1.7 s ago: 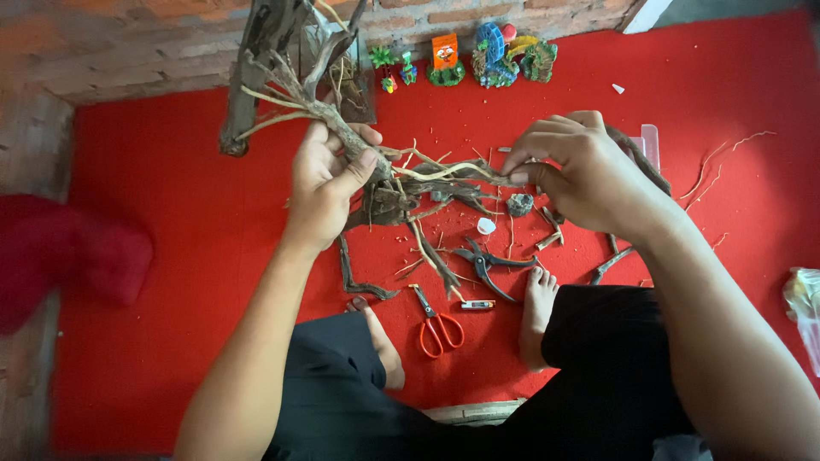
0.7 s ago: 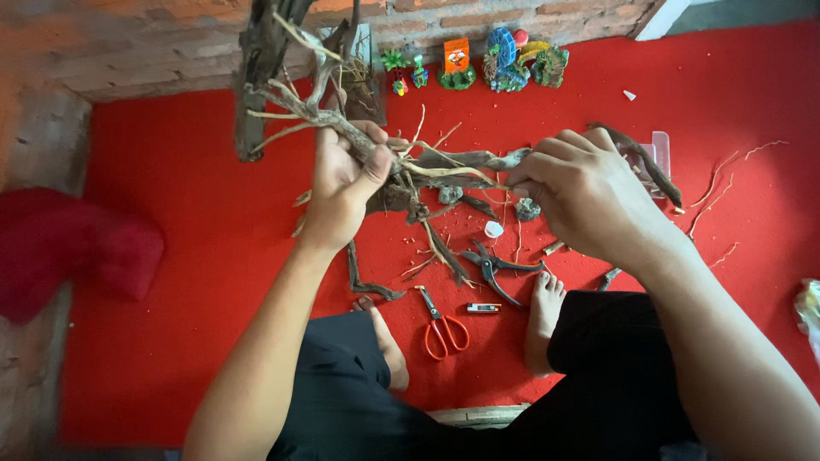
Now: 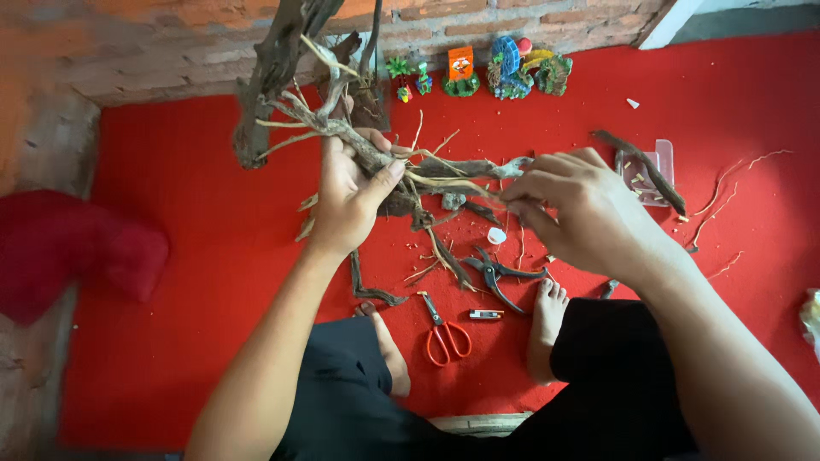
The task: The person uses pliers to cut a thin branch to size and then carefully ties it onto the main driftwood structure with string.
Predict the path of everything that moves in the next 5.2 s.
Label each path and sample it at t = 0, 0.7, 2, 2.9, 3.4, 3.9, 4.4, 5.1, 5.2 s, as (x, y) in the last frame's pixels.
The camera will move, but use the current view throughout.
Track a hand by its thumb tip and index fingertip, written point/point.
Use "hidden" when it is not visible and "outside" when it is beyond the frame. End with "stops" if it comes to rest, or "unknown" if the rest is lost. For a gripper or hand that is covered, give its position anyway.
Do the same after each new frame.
driftwood structure with thin branches: (357, 142) (358, 143) (393, 165) (387, 169) (386, 166) (384, 164) (410, 152) (406, 145) (404, 142)
left hand: (396, 165)/(351, 99) (398, 166)/(357, 103) (430, 201)/(413, 158) (421, 214)/(410, 187) (431, 199)/(420, 175) (426, 205)/(414, 169) (425, 183)/(411, 155) (428, 174)/(417, 164) (426, 172)/(415, 160)
right hand: (511, 208)/(506, 204) (493, 227)/(496, 212) (500, 244)/(500, 270) (486, 259)/(505, 282) (486, 234)/(494, 268) (490, 243)/(492, 267) (478, 232)/(478, 207) (475, 233)/(480, 225) (482, 231)/(482, 223)

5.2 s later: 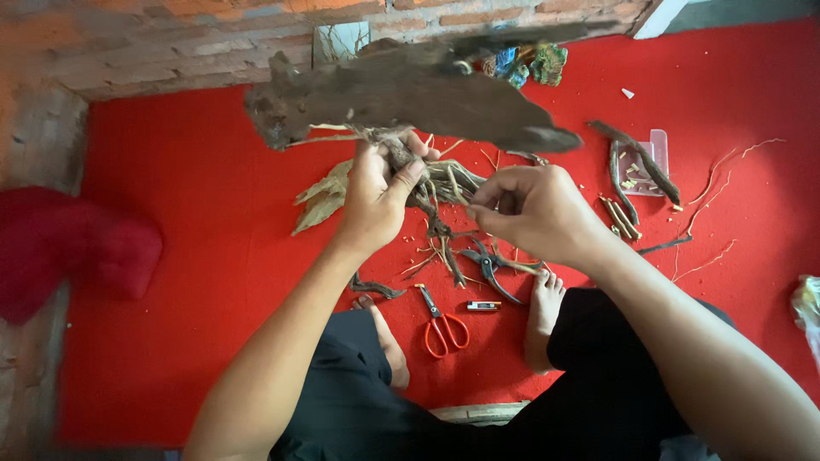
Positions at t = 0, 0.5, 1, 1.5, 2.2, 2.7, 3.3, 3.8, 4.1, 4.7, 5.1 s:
driftwood structure with thin branches: (400, 131) (405, 133) (401, 134) (404, 137) (407, 140) (409, 141) (422, 155) (434, 162) (436, 166) (436, 164) (429, 157)
left hand: (423, 160)/(412, 148) (428, 162)/(415, 137) (418, 160)/(409, 129) (423, 160)/(420, 153) (427, 173)/(423, 159) (430, 186)/(425, 155) (434, 205)/(433, 167) (444, 213)/(449, 187) (437, 220)/(451, 191) (446, 220)/(454, 181) (436, 209)/(438, 170)
right hand: (479, 220)/(479, 211) (459, 225)/(461, 215) (454, 223)/(459, 214) (453, 223)/(457, 218) (449, 224)/(456, 221) (455, 223)/(460, 218) (520, 201)/(530, 204) (475, 218)/(493, 194) (425, 221)/(460, 194) (430, 230)/(439, 204) (451, 210)/(474, 165)

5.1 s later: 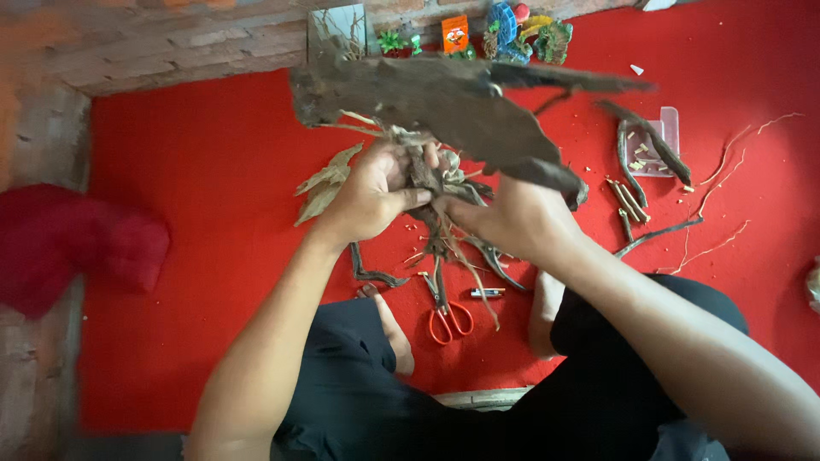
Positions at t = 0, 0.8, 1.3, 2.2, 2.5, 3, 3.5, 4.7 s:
driftwood structure with thin branches: (423, 143) (404, 127) (389, 152) (385, 164) (388, 166) (392, 170) (399, 172) (412, 174)
left hand: (432, 197)/(432, 156) (434, 150)/(430, 146) (406, 164)/(421, 168) (406, 178)/(423, 172) (407, 176)/(423, 170) (446, 201)/(422, 175) (458, 201)/(424, 174) (449, 215)/(422, 160)
right hand: (447, 198)/(470, 150) (454, 204)/(456, 195) (459, 207)/(453, 195) (458, 209)/(458, 203) (460, 210)/(461, 203) (460, 208)/(460, 205) (491, 171)/(479, 166) (512, 175)/(506, 171)

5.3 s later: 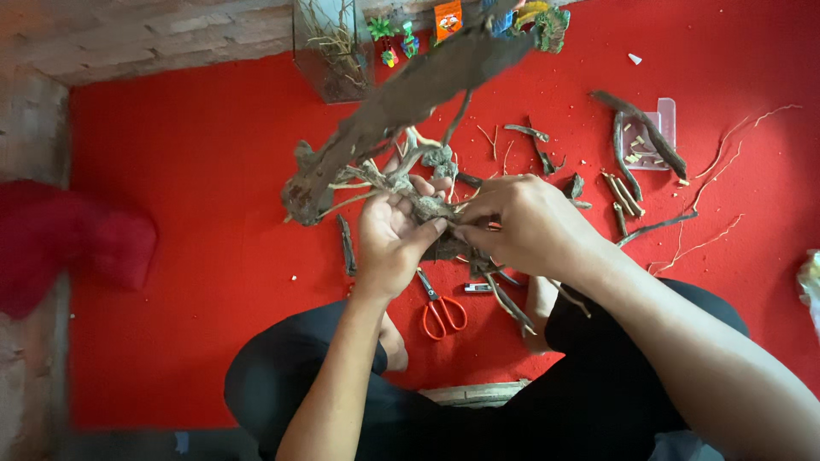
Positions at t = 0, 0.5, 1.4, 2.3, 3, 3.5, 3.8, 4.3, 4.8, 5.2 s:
driftwood structure with thin branches: (397, 179) (402, 178) (398, 175) (360, 179) (315, 193) (314, 194) (315, 195) (322, 195) (327, 195) (340, 193)
left hand: (453, 225)/(429, 198) (424, 196)/(434, 192) (424, 200)/(429, 192) (378, 185)/(376, 181) (328, 194)/(324, 190) (320, 194)/(307, 180) (322, 195)/(308, 178) (327, 196)/(307, 176) (334, 195)/(310, 173) (345, 194)/(323, 172)
right hand: (464, 233)/(460, 228) (475, 229)/(466, 227) (472, 230)/(458, 227) (545, 143)/(541, 153) (440, 267)/(439, 272) (438, 298)/(450, 285) (437, 282)/(450, 280) (456, 237)/(459, 238) (450, 241)/(453, 238) (458, 214)/(463, 219)

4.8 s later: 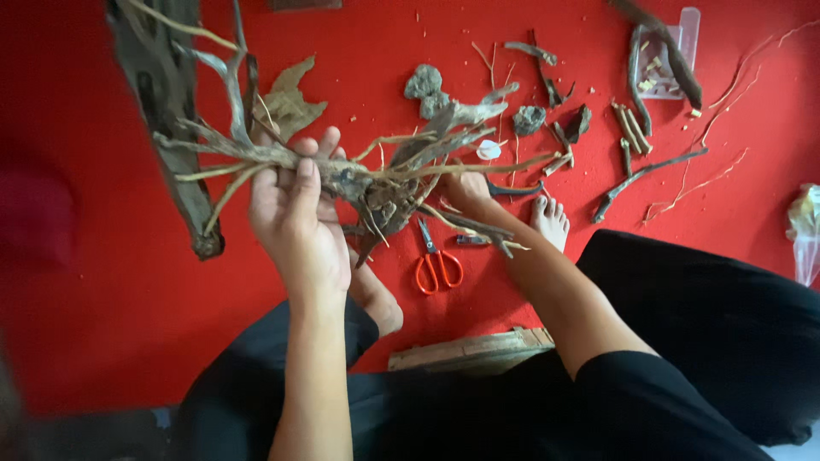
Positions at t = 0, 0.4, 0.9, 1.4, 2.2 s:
driftwood structure with thin branches: (297, 160) (314, 157) (319, 158) (315, 159) (307, 157)
black pruning pliers: (498, 190) (498, 190) (498, 190) (489, 195) (531, 167)
left hand: (307, 162)/(268, 128) (323, 159)/(287, 126) (326, 158)/(290, 125) (322, 162)/(285, 127) (317, 156)/(282, 124)
right hand: (435, 187)/(437, 183) (444, 157)/(450, 162) (435, 176)/(439, 179) (485, 199)/(490, 189) (507, 176)/(541, 173)

